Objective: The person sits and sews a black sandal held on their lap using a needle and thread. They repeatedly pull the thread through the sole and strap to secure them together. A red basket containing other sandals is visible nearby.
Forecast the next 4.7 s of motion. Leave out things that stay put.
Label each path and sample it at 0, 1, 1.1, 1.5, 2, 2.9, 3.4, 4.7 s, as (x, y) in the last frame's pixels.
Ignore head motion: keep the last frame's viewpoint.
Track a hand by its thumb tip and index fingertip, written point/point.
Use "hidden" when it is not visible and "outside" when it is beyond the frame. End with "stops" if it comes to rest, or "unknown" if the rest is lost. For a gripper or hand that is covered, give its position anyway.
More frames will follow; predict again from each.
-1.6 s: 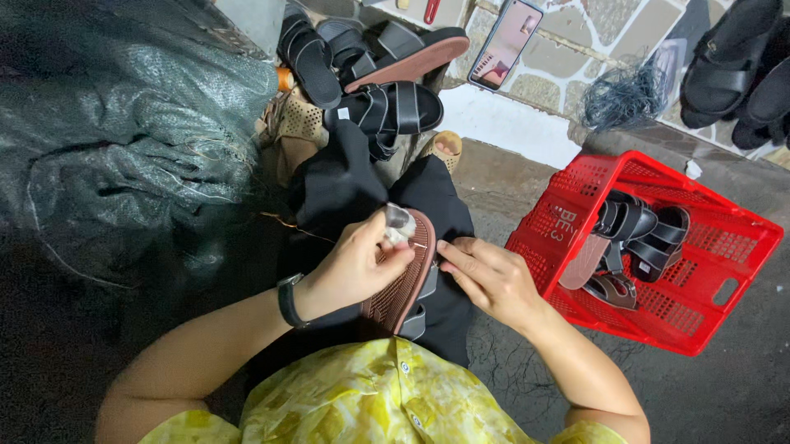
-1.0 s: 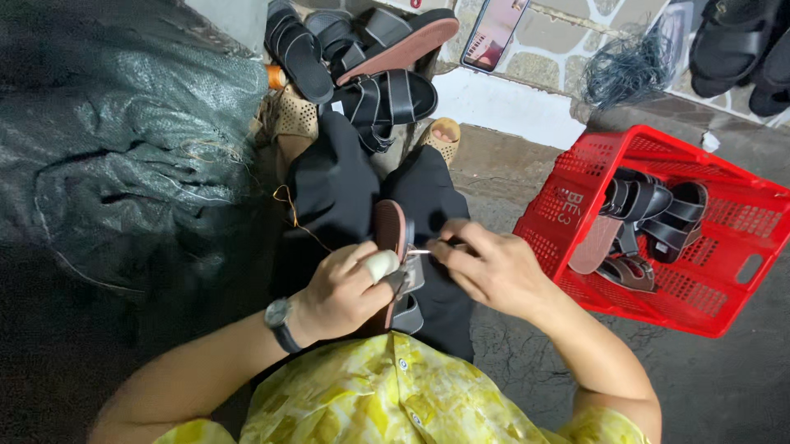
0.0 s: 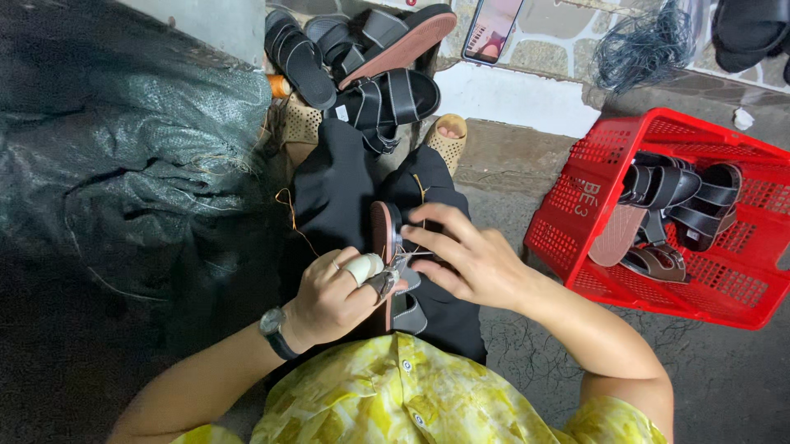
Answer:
black sandal with brown sole: (395, 269) (397, 271) (395, 278) (394, 314) (377, 346) (383, 279) (376, 293) (382, 294)
stitching awl: (428, 254) (446, 237) (443, 241) hidden hidden hidden (407, 309) (411, 309)
orange sewing thread: (294, 224) (359, 231) (317, 202) (303, 237) (293, 286) (322, 227) (313, 243) (300, 280)
left hand: (399, 277)/(372, 285) (370, 225)/(369, 180) (392, 277)/(384, 218) (417, 312)/(405, 261) (403, 380)/(383, 342) (391, 300)/(385, 300) (378, 335)/(357, 336) (379, 331)/(367, 332)
right hand: (419, 261)/(405, 231) (443, 247)/(413, 237) (442, 251)/(408, 239) (433, 288)/(417, 280) (416, 360)/(414, 342) (444, 308)/(419, 293) (441, 312)/(431, 299) (436, 307)/(427, 301)

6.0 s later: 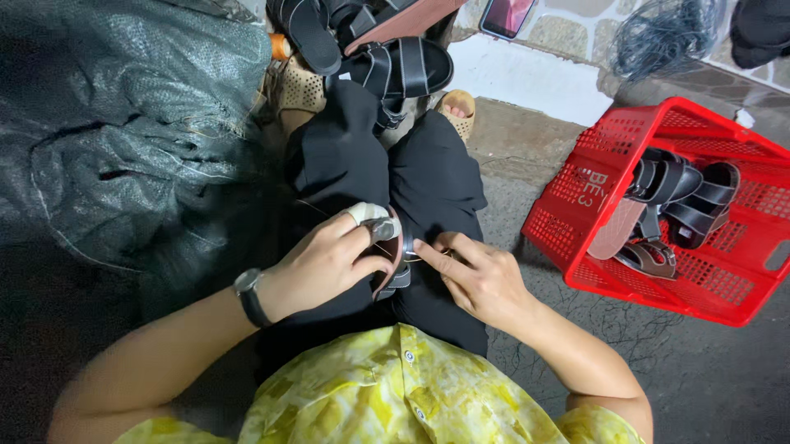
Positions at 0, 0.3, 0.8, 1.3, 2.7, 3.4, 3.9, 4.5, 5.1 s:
black sandal with brown sole: (394, 253) (401, 258) (397, 255) (406, 240) (399, 246) (393, 255) (405, 241) (399, 253) (400, 256)
stitching awl: (444, 253) (437, 256) (426, 260) hidden (454, 237) (444, 243) (437, 247) (428, 248) (418, 249)
orange sewing thread: (318, 212) (321, 205) (260, 227) (306, 228) (351, 200) (304, 208) (294, 199) (305, 214) (272, 235)
left hand: (409, 267)/(388, 234) (425, 264)/(406, 231) (402, 265)/(402, 255) (427, 280)/(404, 283) (331, 151)/(316, 133) (411, 275)/(395, 233) (411, 267)/(387, 252) (421, 271)/(409, 226) (398, 262)/(401, 242)
right hand: (446, 262)/(415, 245) (435, 255)/(432, 243) (425, 272)/(424, 248) (479, 288)/(447, 269) (450, 255)/(426, 232) (450, 258)/(427, 249) (437, 256)/(429, 238) (444, 259)/(424, 241) (430, 266)/(426, 249)

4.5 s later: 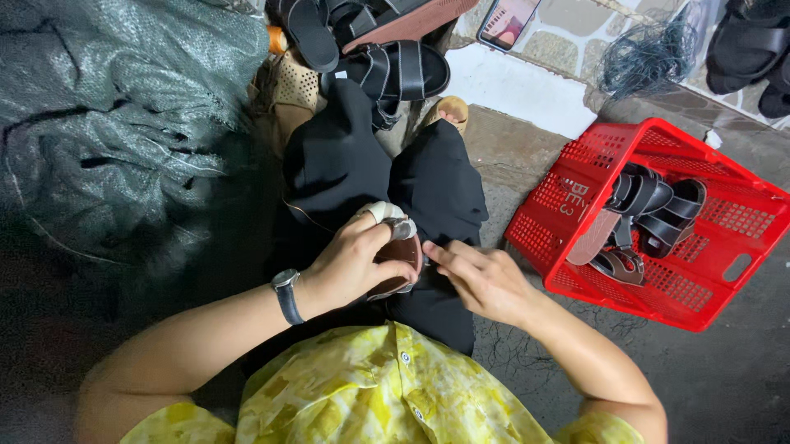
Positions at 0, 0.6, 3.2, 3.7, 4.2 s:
black sandal with brown sole: (397, 259) (399, 262) (429, 291) (402, 268) (402, 268)
stitching awl: (428, 256) (419, 257) hidden (444, 272) (456, 270)
orange sewing thread: (306, 216) (274, 237) hidden (405, 259) (388, 258)
left hand: (418, 277)/(409, 232) (397, 267)/(400, 249) unknown
right hand: (443, 267)/(424, 249) (430, 274)/(427, 257) (435, 264)/(428, 261) (445, 254)/(440, 251) (442, 261)/(437, 258)

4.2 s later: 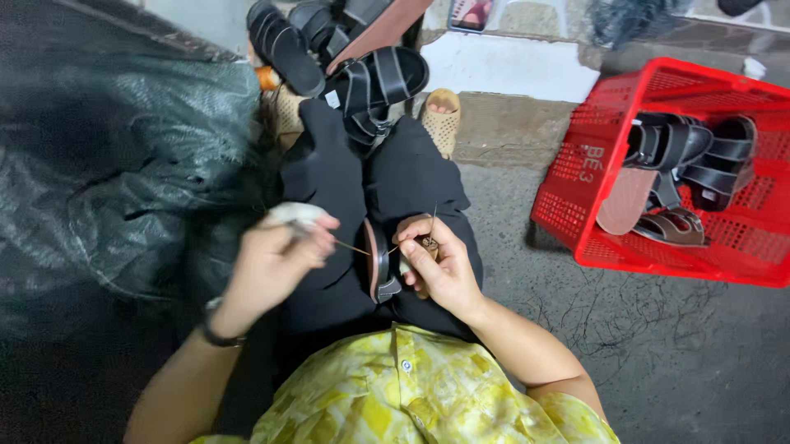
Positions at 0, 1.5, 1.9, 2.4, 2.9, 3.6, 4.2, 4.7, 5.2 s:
black sandal with brown sole: (380, 261) (361, 258) (374, 259) (378, 255) (376, 252) (375, 275) (371, 273) (372, 272) (375, 259)
stitching awl: (423, 249) hidden hidden hidden (430, 289) (410, 307) (404, 308) (408, 313) (430, 297)
orange sewing thread: (352, 248) (379, 322) (327, 304) (265, 284) (292, 275) (298, 284) (292, 289) (288, 285) (390, 312)
left hand: (337, 246)/(322, 250) (377, 313)/(353, 279) (390, 312)/(371, 279) (378, 356)/(368, 345) (405, 314)/(391, 309) (391, 333)/(381, 341) (377, 340)/(364, 347) (369, 335)/(356, 341) (324, 337)/(348, 347)
right hand: (408, 243)/(403, 241) (399, 310)/(368, 297) (426, 308)/(396, 289) (425, 297)/(426, 277) (463, 313)/(430, 296) (430, 308)/(417, 302) (423, 313)/(411, 304) (404, 313)/(399, 313) (401, 299)/(406, 305)

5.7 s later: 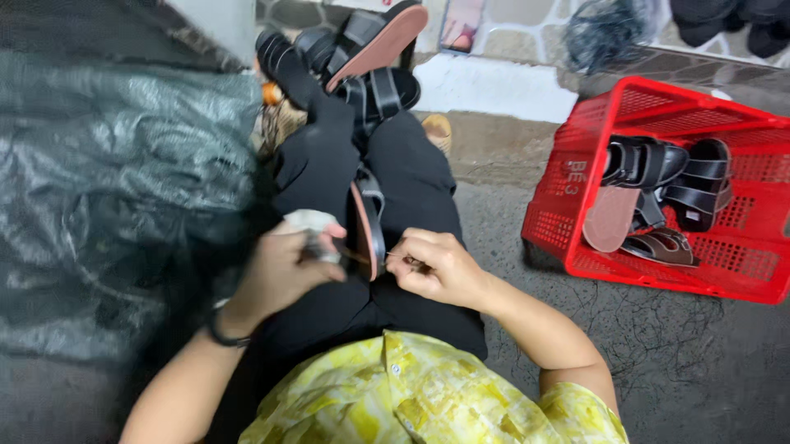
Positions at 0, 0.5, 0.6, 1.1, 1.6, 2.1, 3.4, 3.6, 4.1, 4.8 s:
black sandal with brown sole: (368, 224) (369, 195) (365, 192) (362, 165) (361, 173) (364, 218) (341, 217) (342, 217) (338, 221) (337, 223)
stitching awl: (417, 264) hidden hidden hidden hidden hidden (362, 278) (365, 278) (361, 280) (359, 283)
orange sewing thread: (355, 258) hidden hidden hidden hidden hidden (300, 258) hidden hidden hidden
red thread snips: hidden outside outside (414, 22) (446, 104) (407, 266) (345, 249) (345, 249) (340, 253) (338, 255)
left hand: (354, 265)/(316, 257) (388, 250)/(370, 255) (390, 260)/(382, 241) (373, 216)/(385, 214) (395, 235)/(375, 226) (389, 263)/(380, 248) (297, 262)/(292, 269) (318, 262)/(299, 268) (310, 265)/(297, 271) (304, 270)/(295, 274)
right hand: (391, 259)/(397, 266) (434, 26)/(435, 31) (421, 3)/(419, 1) outside (441, 110)/(433, 84) (394, 276)/(398, 248) (351, 250)/(334, 258) (356, 255)/(336, 248) (350, 259)/(330, 250) (345, 261)/(328, 260)

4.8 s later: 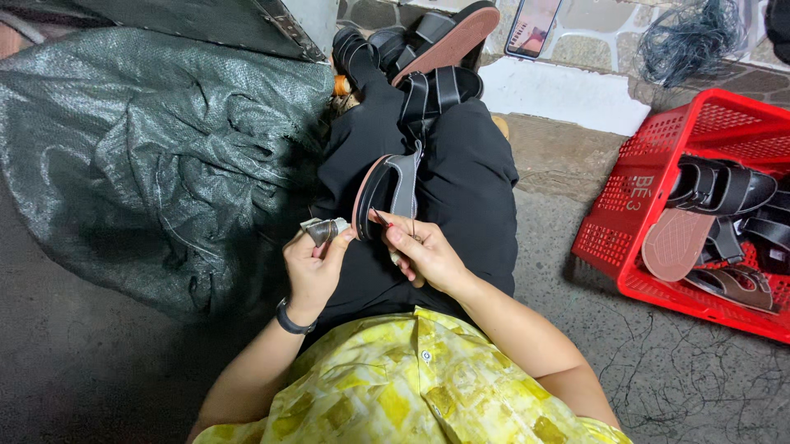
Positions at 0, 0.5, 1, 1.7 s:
black sandal with brown sole: (386, 194) (396, 196) (397, 198) (274, 120)
stitching awl: (400, 250) (423, 245) (457, 247) (464, 253)
red thread snips: (384, 223) (400, 221) (453, 219) (464, 226)
left hand: (351, 231)/(343, 234) (368, 232)/(360, 227) (414, 232)/(379, 171) (166, 144)/(190, 122)
right hand: (389, 227)/(373, 226) (407, 228)/(393, 216) (460, 225)/(440, 213) (474, 220)/(449, 209)

